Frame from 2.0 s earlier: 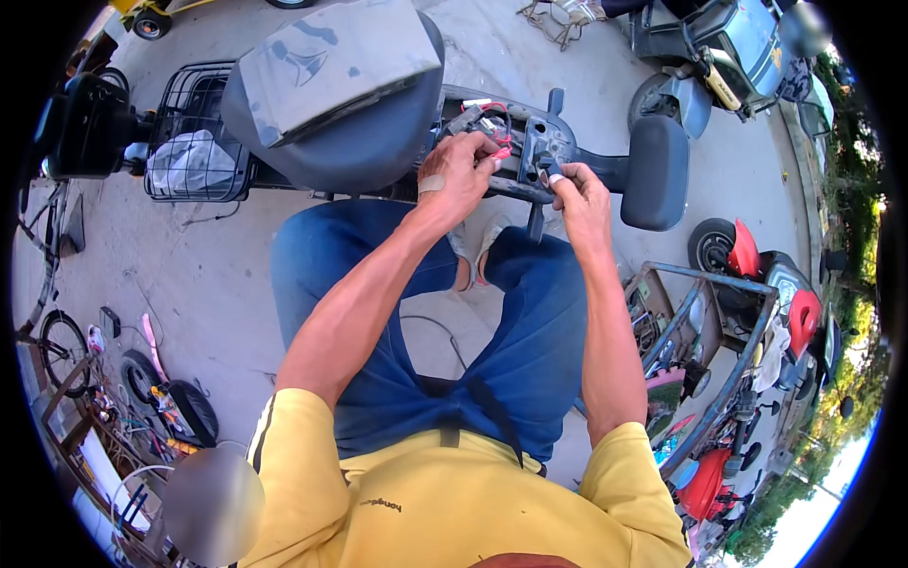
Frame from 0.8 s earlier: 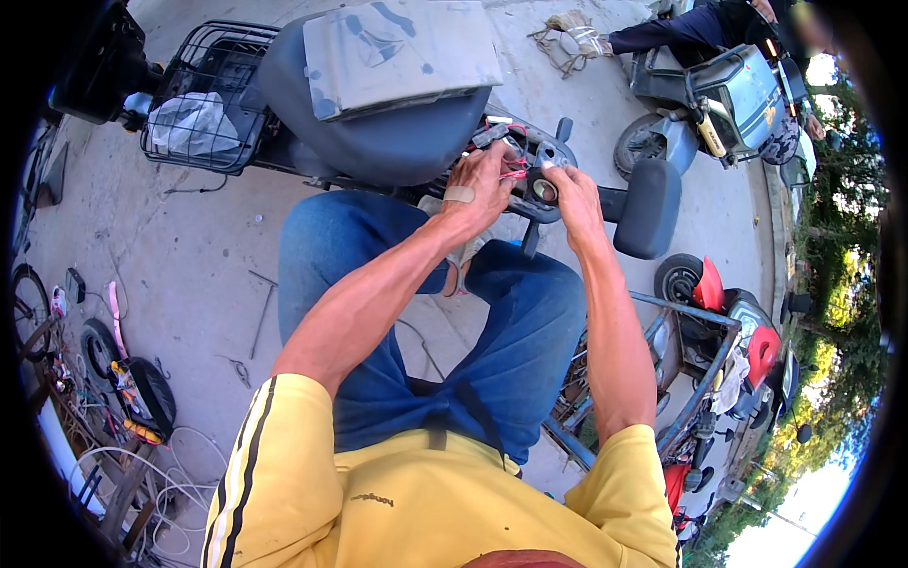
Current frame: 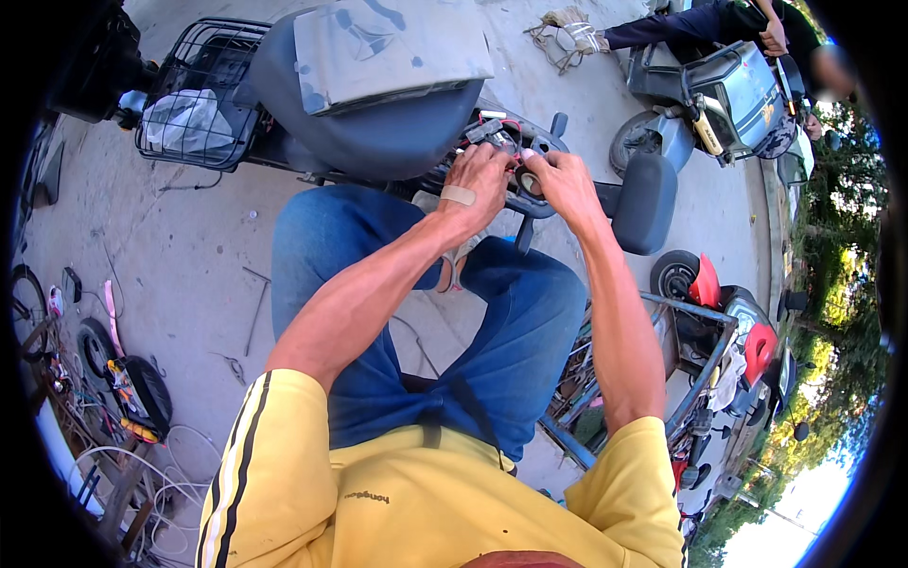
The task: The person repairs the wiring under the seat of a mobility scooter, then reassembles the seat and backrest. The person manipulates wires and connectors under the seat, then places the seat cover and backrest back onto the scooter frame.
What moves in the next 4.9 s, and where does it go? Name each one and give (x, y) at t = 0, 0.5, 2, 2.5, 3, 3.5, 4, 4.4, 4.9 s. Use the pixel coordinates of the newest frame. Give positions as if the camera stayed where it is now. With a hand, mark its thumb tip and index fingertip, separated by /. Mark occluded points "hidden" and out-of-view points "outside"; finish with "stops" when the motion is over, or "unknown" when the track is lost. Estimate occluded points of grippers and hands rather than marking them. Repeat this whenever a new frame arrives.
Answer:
black electrical tape roll: (531, 183) (509, 195) (497, 172) (500, 174) (500, 174) (497, 174) (505, 172) (510, 174) (517, 178)
left hand: (503, 173)/(508, 163) (500, 166)/(500, 160) (490, 171)/(499, 149) (485, 171)/(490, 154) (483, 171)/(498, 155) (480, 174)/(490, 155) (483, 174)/(495, 153) (493, 172)/(510, 145) (503, 173)/(511, 140)
right hand: (526, 154)/(536, 179) (517, 172)/(512, 188) (517, 173)/(512, 175) (510, 176)/(506, 176) (511, 182)/(503, 185) (512, 183)/(504, 185) (513, 175)/(506, 177) (521, 184)/(511, 179) (518, 187)/(508, 178)

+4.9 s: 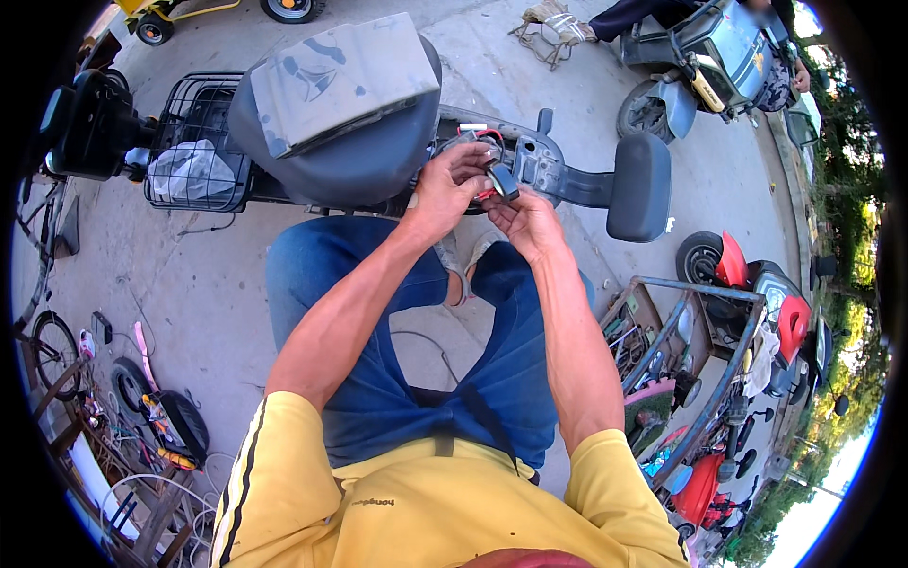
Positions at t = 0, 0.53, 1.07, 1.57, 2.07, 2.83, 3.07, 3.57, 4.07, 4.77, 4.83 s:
black electrical tape roll: (504, 182) (508, 195) (520, 203) (507, 204) (494, 203) (482, 201) (489, 194) (490, 184) (497, 184) (487, 176) (494, 185)
red and black wires with connector: (497, 159) (495, 162) (503, 172) (495, 170) (495, 175) (490, 166) (498, 171) (505, 173) (508, 176) (503, 166) (504, 166)
left hand: (486, 178)/(490, 145) (486, 194)/(497, 173) (485, 190)/(493, 172) (493, 196)/(493, 184) (490, 187)/(486, 177) (480, 178)/(482, 171) (481, 181)/(492, 169) (476, 187)/(492, 171) (484, 184)/(495, 168) (479, 190)/(494, 173) (484, 197)/(503, 180)
right hand: (508, 190)/(497, 183) (524, 180)/(505, 184) (509, 198)/(513, 193) (505, 200)/(509, 202) (501, 202)/(503, 195) (488, 190)/(485, 184) (497, 180)/(489, 179) (503, 182)/(503, 185) (505, 183)/(503, 185) (505, 174)/(500, 175) (506, 173)/(502, 173)

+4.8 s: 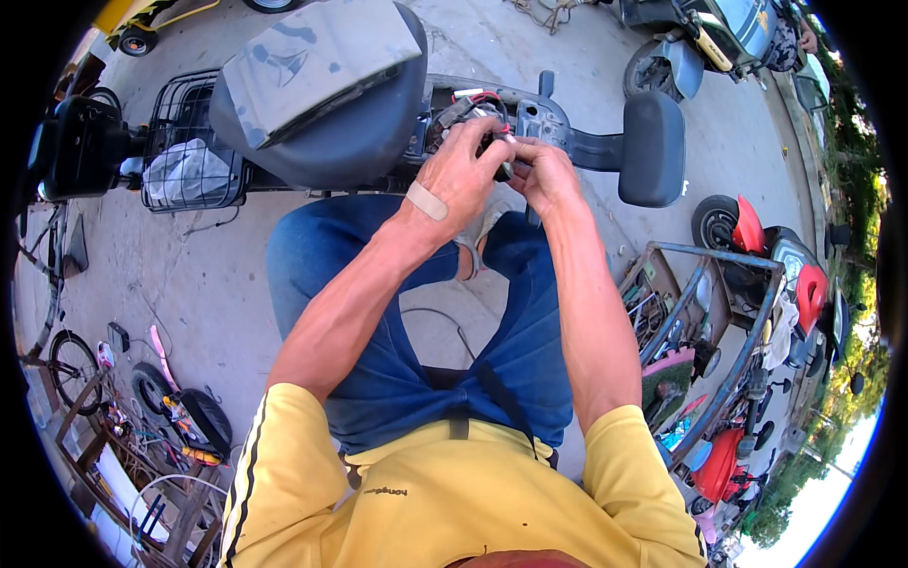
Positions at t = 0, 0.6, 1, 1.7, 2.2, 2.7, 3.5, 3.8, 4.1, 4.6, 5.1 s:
black electrical tape roll: (495, 153) (511, 181) (503, 168) (491, 170) (496, 166) (495, 153) (485, 158) (509, 174) (505, 188) (500, 174) (493, 151)
left hand: (486, 167)/(505, 148) (497, 169)/(490, 152) (494, 174)/(495, 164) (487, 152)/(483, 145) (496, 185)/(487, 146) (488, 170)/(487, 133) (486, 177)/(472, 130) (505, 187)/(499, 166) (504, 171)/(489, 160) (491, 148)/(486, 140) (495, 172)/(480, 139)
right hand: (509, 141)/(505, 141) (511, 153)/(508, 149) (500, 181)/(505, 168) (504, 138)/(492, 147) (507, 146)/(501, 157) (507, 152)/(502, 163) (504, 148)/(502, 152) (514, 140)/(509, 145) (509, 148)/(507, 157) (506, 152)/(499, 134) (509, 150)/(505, 138)

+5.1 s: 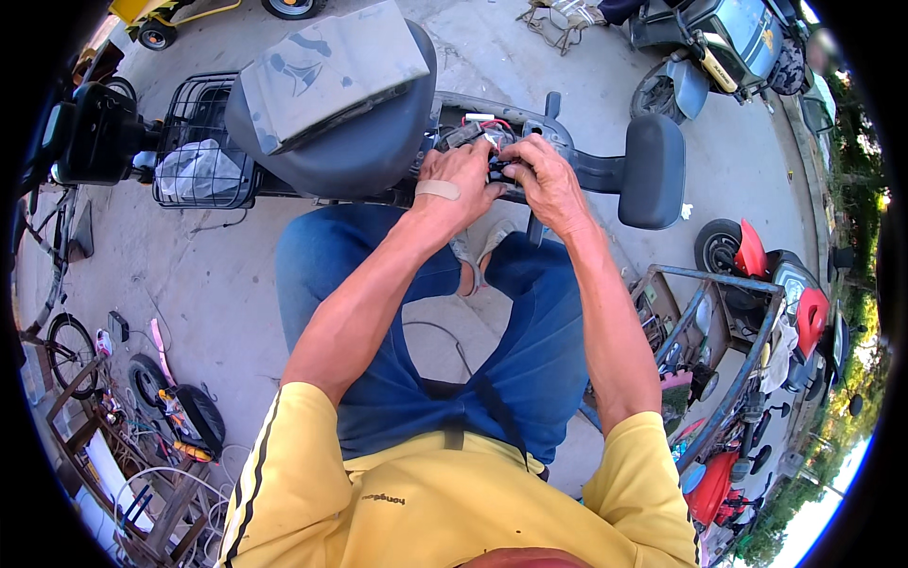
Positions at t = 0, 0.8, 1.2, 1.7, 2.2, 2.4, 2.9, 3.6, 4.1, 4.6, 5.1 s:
black electrical tape roll: (497, 169) (488, 152) (489, 164) (499, 196) (493, 194) (498, 199) (489, 176) (483, 151) (489, 169) (498, 195) (507, 178)
left hand: (498, 189)/(484, 156) (496, 159)/(476, 143) (491, 183)/(481, 138) (502, 176)/(489, 164) (492, 170)/(482, 163) (500, 183)/(487, 165) (477, 186)/(478, 164) (490, 157)/(482, 140) (499, 182)/(489, 148) (503, 175)/(491, 160) (507, 188)/(498, 154)
right hand: (513, 169)/(508, 157) (515, 188)/(508, 175) (518, 174)/(514, 159) (522, 169)/(519, 156) (512, 176)/(506, 159) (511, 172)/(508, 159) (512, 182)/(509, 168) (510, 178)/(504, 161) (515, 163)/(516, 151) (520, 170)/(517, 157) (524, 167)/(519, 155)

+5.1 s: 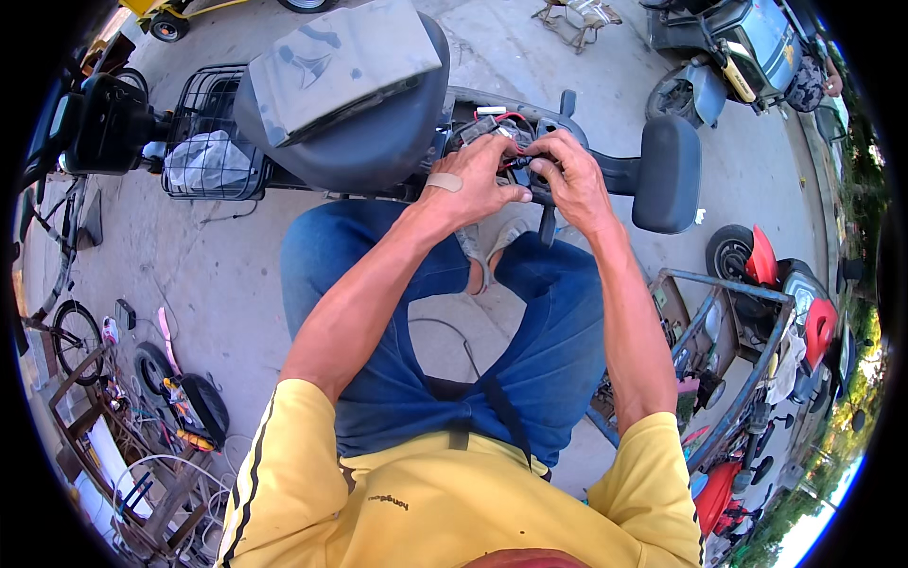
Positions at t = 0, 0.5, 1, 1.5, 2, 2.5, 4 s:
black electrical tape roll: (519, 176) (510, 161) (497, 139) (499, 172) (500, 171) (506, 181) (521, 189)
left hand: (519, 186)/(511, 152) (507, 182)/(515, 139) (510, 154)/(487, 123) (506, 187)/(499, 148) (505, 169)/(496, 159) (506, 167)/(496, 158) (513, 182)/(503, 161)

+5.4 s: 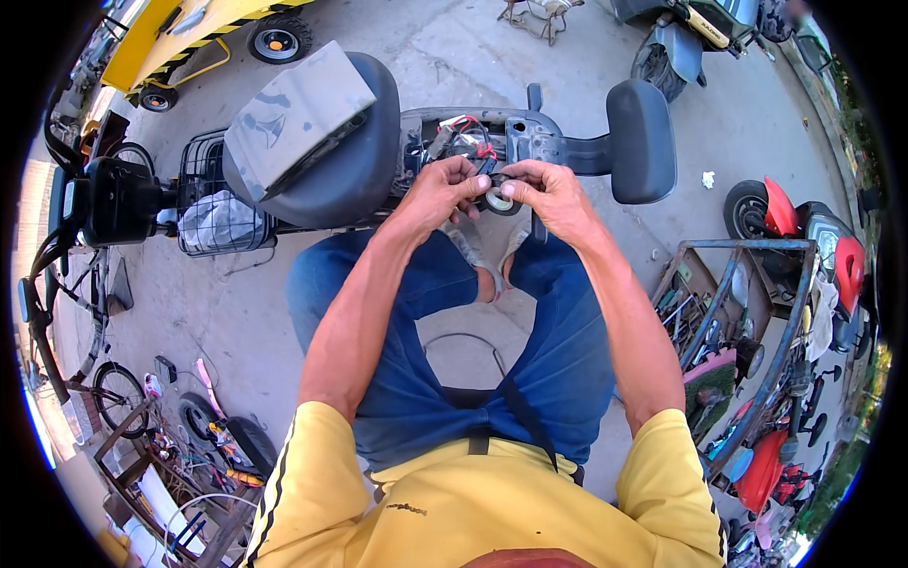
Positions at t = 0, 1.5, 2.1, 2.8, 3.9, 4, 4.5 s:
black electrical tape roll: (499, 197) (480, 183) (488, 186) (488, 186) (497, 179) stops
left hand: (489, 180)/(478, 186) (472, 165)/(466, 161) (475, 192)/(488, 176) (468, 186)/(481, 158) (482, 185)/(487, 166) (479, 184)/(485, 168) (494, 180)/(488, 174)
right hand: (502, 187)/(501, 177) (490, 182)/(495, 179) (496, 165)/(482, 173) (497, 171)/(485, 172) (509, 176)/(512, 172) (512, 185)/(516, 184) (514, 190)/(527, 190)

